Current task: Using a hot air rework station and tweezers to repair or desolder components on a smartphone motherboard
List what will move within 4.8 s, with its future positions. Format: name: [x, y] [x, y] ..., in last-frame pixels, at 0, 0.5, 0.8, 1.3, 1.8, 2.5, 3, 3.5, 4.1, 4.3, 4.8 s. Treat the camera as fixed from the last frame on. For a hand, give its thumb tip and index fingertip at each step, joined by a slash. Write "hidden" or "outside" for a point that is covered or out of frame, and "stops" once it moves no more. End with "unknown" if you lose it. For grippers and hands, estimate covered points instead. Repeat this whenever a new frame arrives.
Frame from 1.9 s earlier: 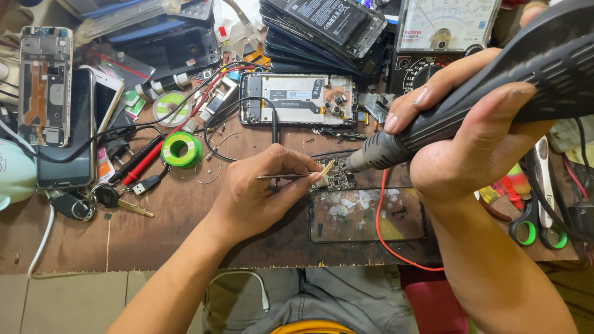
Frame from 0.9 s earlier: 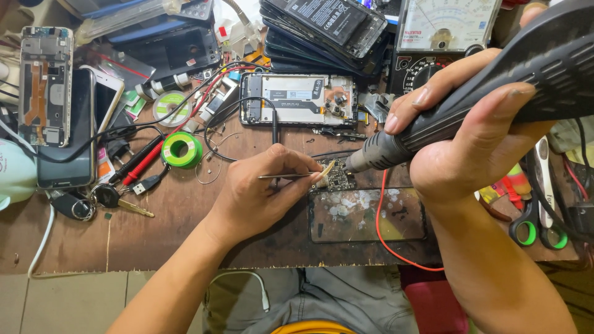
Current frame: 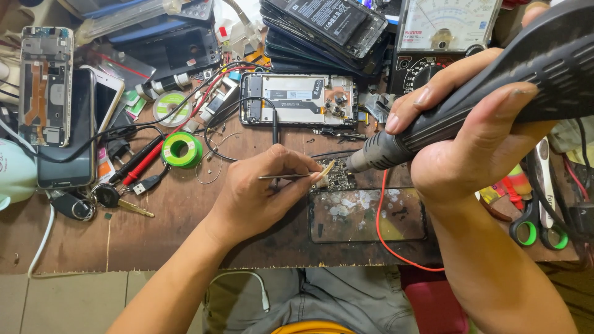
thin metal tweezers: [288, 176] [287, 177] [287, 176] [286, 177] [286, 177] [287, 176] [287, 176] [288, 176] [287, 176] [284, 176] [274, 173]

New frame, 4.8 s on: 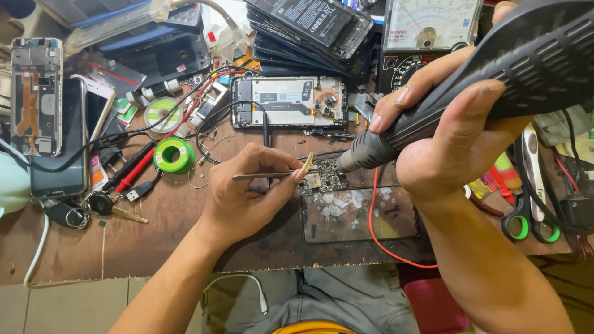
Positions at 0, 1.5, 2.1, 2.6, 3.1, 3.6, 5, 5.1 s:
thin metal tweezers: [264, 175] [274, 177] stops
left hand: [300, 171]/[292, 165] [304, 176]/[297, 169] [305, 176]/[299, 169] stops

